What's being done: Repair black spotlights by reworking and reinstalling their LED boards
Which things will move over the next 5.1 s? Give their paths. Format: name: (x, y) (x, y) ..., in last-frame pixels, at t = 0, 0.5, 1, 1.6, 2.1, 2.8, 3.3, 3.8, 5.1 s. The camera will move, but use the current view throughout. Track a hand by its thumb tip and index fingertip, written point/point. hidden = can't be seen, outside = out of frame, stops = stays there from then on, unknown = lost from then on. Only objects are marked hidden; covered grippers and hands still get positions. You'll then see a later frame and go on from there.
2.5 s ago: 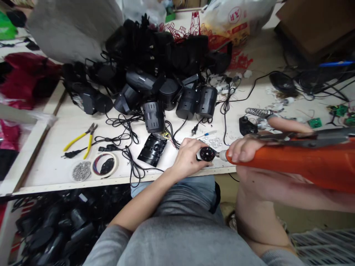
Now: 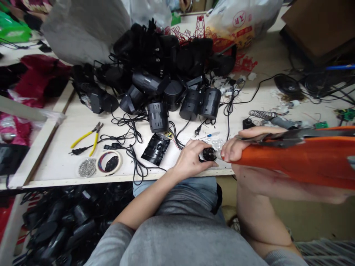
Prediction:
orange electric screwdriver: (302, 157) hidden hidden (331, 151) (319, 147) (309, 147) (316, 156) (316, 155) (304, 153)
left hand: (216, 165)/(212, 149) (147, 158)/(133, 148) (116, 162)/(103, 158) (229, 154)/(227, 155) (212, 166)/(212, 155) (206, 153)/(211, 146) (211, 159)/(209, 148) (206, 160)/(207, 151) (208, 164)/(207, 150)

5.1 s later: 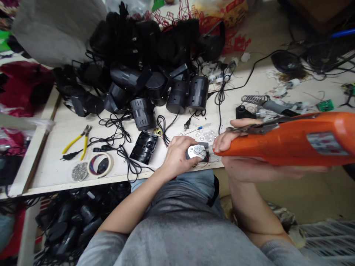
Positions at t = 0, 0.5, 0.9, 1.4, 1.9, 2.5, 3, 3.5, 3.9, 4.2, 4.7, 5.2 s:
orange electric screwdriver: (288, 142) (279, 143) (268, 139) (255, 134) (250, 129) (293, 136) (292, 140) (291, 117) (231, 66) stops
small round silver motor: (198, 150) (198, 150) (198, 150) (196, 149) (195, 151) (199, 150) (200, 150) (199, 150) (199, 149) (214, 147) (265, 109) hidden
left hand: (200, 158)/(198, 144) (200, 159)/(198, 145) (204, 156)/(201, 145) (198, 154)/(196, 145) (197, 154)/(196, 148) (195, 149)/(195, 149) (200, 151)/(200, 149) (196, 155)/(195, 154) (195, 164)/(199, 164) stops
right hand: (329, 177)/(234, 124) (308, 169)/(220, 135) unknown

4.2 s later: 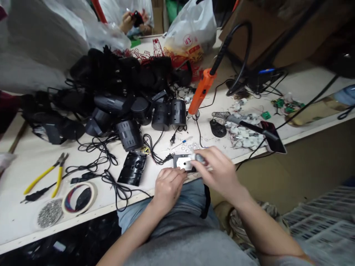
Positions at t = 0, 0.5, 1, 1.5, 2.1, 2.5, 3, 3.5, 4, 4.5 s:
orange electric screwdriver: (201, 92) (201, 92) (201, 92) (201, 92) (201, 92) (201, 92) (201, 92) (226, 98) (263, 165) (259, 167)
small round silver motor: (199, 157) (228, 124) hidden hidden hidden hidden hidden hidden hidden hidden
left hand: (185, 176)/(189, 174) (186, 176)/(188, 175) (184, 175)/(187, 175) (185, 177)/(188, 176) (187, 177)/(188, 175) (186, 177)/(188, 176) (186, 177)/(188, 176) (183, 173)/(181, 174) (187, 177)/(181, 179) (189, 176)/(186, 176)
right hand: (194, 160)/(193, 153) (233, 122)/(229, 119) unknown

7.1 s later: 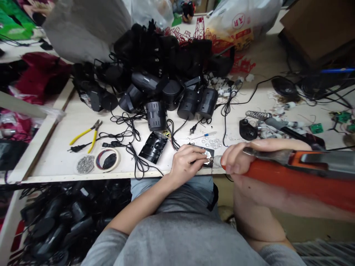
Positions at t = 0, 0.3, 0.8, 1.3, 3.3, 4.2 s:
orange electric screwdriver: hidden (291, 170) (274, 163) (267, 158) (288, 147) (278, 145)
round white LED board: (206, 157) (205, 156) (203, 156) (202, 157) (205, 157) (180, 149)
left hand: (207, 158)/(208, 159) (205, 158)/(207, 159) (203, 156)/(203, 158) (202, 154)/(202, 157) (208, 160)/(207, 149) (179, 151)/(181, 142)

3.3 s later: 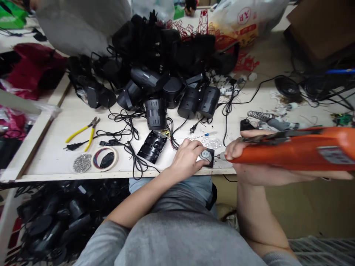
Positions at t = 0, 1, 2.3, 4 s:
orange electric screwdriver: (294, 151) (283, 149) (277, 149) hidden
round white LED board: (205, 157) (180, 149) (181, 153) (203, 158)
left hand: (208, 160)/(207, 149) (179, 151)/(181, 141) (179, 155)/(183, 144) (200, 156)/(211, 153)
right hand: (342, 180)/(246, 134) (326, 172)/(242, 136) (338, 177)/(241, 142) unknown

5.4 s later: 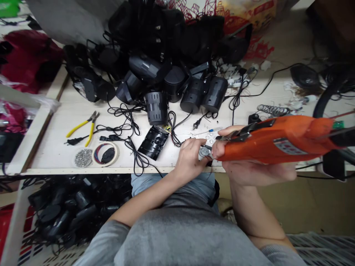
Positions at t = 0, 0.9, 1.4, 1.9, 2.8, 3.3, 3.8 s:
orange electric screwdriver: (269, 142) (262, 135) (257, 135) (241, 133) (236, 123) (319, 146) (285, 142)
left hand: (207, 155)/(208, 145) (203, 156)/(204, 141) (202, 155)/(204, 146) (200, 156)/(201, 149) (204, 154)/(200, 147) (207, 158)/(203, 141) (208, 161)/(204, 142)
right hand: (292, 156)/(242, 130) (279, 147)/(224, 125) (278, 151)/(221, 128) (255, 147)/(213, 131) (284, 127)/(206, 132) outside/(269, 135) (350, 165)/(240, 133)

